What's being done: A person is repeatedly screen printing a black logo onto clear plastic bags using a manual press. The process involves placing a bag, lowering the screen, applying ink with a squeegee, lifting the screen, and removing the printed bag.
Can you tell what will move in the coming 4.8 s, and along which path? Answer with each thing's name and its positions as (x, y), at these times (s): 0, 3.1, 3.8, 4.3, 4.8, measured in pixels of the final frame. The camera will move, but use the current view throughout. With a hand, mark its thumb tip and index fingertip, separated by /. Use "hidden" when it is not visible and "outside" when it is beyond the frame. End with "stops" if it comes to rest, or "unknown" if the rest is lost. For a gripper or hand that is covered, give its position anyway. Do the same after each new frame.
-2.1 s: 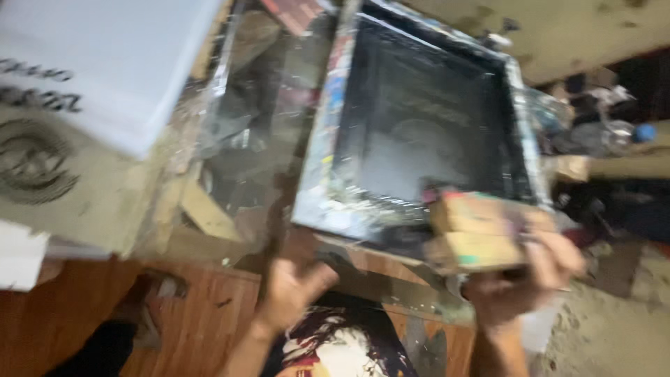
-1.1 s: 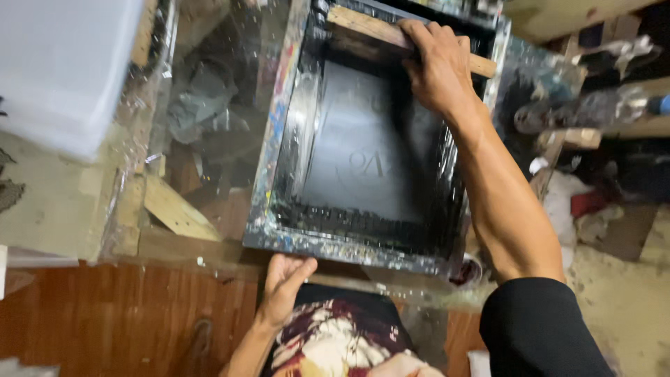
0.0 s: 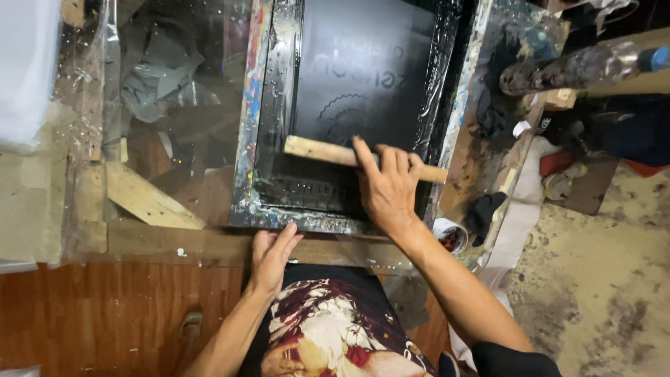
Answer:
paint-splattered screen printing frame: (361, 84) hidden (361, 98) (357, 102) (355, 97)
wooden squeegee: (364, 160) hidden (419, 63) (395, 26) (366, 182)
clear plastic bag: hidden (61, 144) (29, 201) hidden hidden
left hand: (293, 234)/(289, 231) outside (305, 260)/(279, 264) (302, 254)/(277, 261) (293, 234)/(283, 228)

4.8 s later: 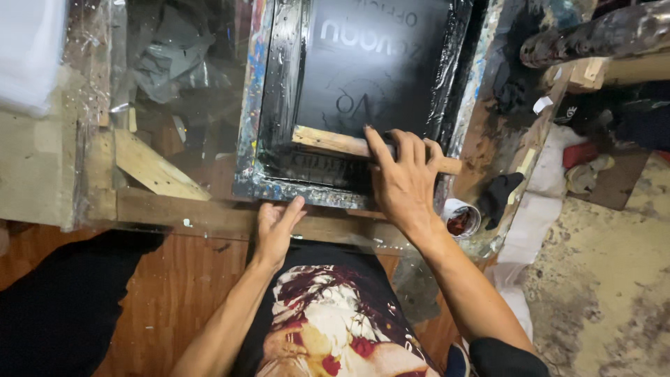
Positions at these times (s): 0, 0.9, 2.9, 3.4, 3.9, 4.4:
paint-splattered screen printing frame: (366, 68) (364, 68) hidden (406, 58) (375, 66) (369, 63)
wooden squeegee: (375, 151) hidden hidden (586, 80) (419, 173) (402, 72)
clear plastic bag: hidden hidden (344, 117) (107, 156) (85, 146) (85, 146)
left hand: (301, 209)/(291, 204) (304, 208)/(278, 237) (265, 173)/(258, 171) outside (307, 248)/(287, 214) (302, 234)/(278, 228)

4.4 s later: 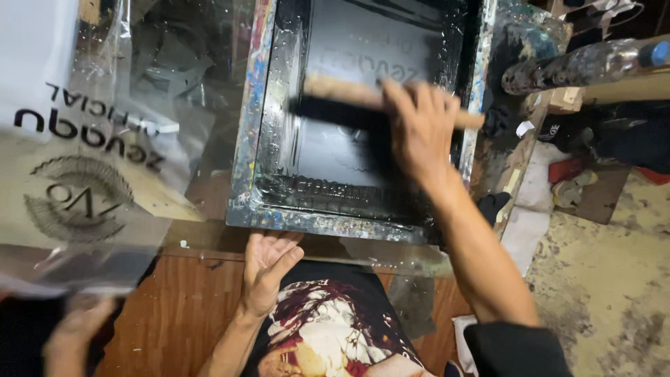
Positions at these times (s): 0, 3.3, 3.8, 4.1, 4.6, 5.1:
paint-splattered screen printing frame: (361, 94) hidden (378, 106) (366, 96) (363, 97) (355, 103)
wooden squeegee: (393, 105) hidden (452, 193) (396, 204) (401, 132) (382, 158)
clear plastic bag: hidden (177, 134) (75, 135) (82, 120) (82, 120) hidden
left hand: (298, 258)/(274, 251) (56, 186)/(39, 198) (122, 239)/(97, 225) (294, 260)/(275, 242) (294, 253)/(264, 253) (291, 247)/(273, 239)

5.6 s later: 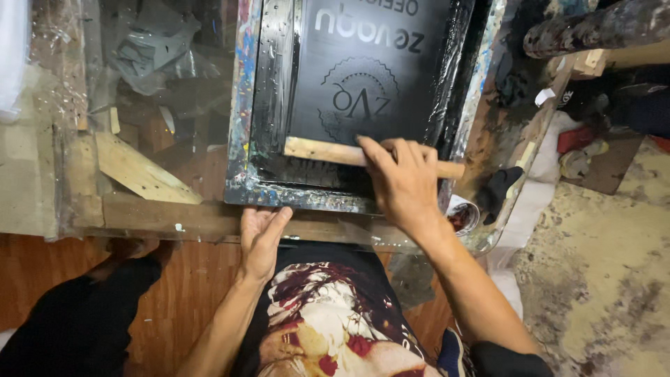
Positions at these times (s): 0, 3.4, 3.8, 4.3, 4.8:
paint-splattered screen printing frame: (361, 73) (391, 40) (374, 56) (362, 56) (361, 75)
wooden squeegee: (372, 158) (585, 95) (433, 159) outside (388, 70)
clear plastic bag: hidden (33, 118) (21, 131) stops
left hand: (284, 222)/(269, 204) outside (315, 257)/(283, 243) (302, 224)/(270, 239) (294, 226)/(284, 224)
right hand: (369, 167)/(362, 146) (638, 161)/outside (462, 186)/(466, 152) outside (390, 93)/(381, 61)

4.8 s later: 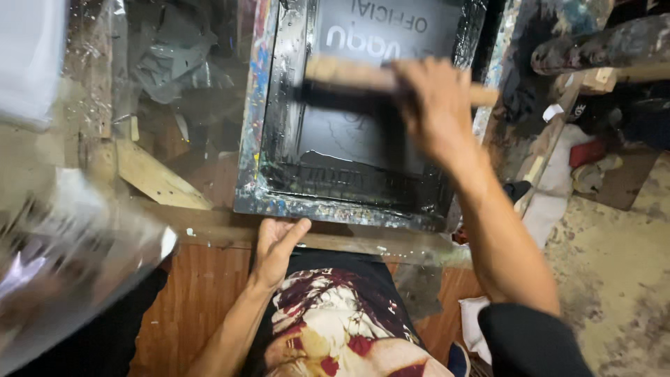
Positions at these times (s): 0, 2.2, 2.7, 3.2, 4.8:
wooden squeegee: (398, 86) hidden hidden hidden (456, 2)
clear plastic bag: hidden (358, 125) (364, 126) (243, 145) hidden
left hand: (302, 234)/(293, 232) (293, 192)/(262, 163) (288, 178)/(282, 177) (161, 204)/(131, 191) (297, 234)/(282, 233)

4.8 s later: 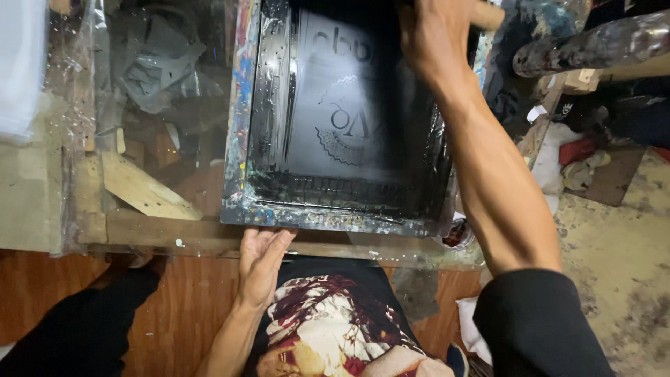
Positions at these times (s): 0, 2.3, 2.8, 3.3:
paint-splattered screen printing frame: (351, 94) hidden hidden (384, 83)
wooden squeegee: (434, 10) hidden hidden (536, 165)
clear plastic bag: hidden (343, 127) (320, 123) (65, 118)
left hand: (285, 242)/(270, 242) (278, 202)/(240, 179) (225, 188)/(223, 187) (2, 249)/outside

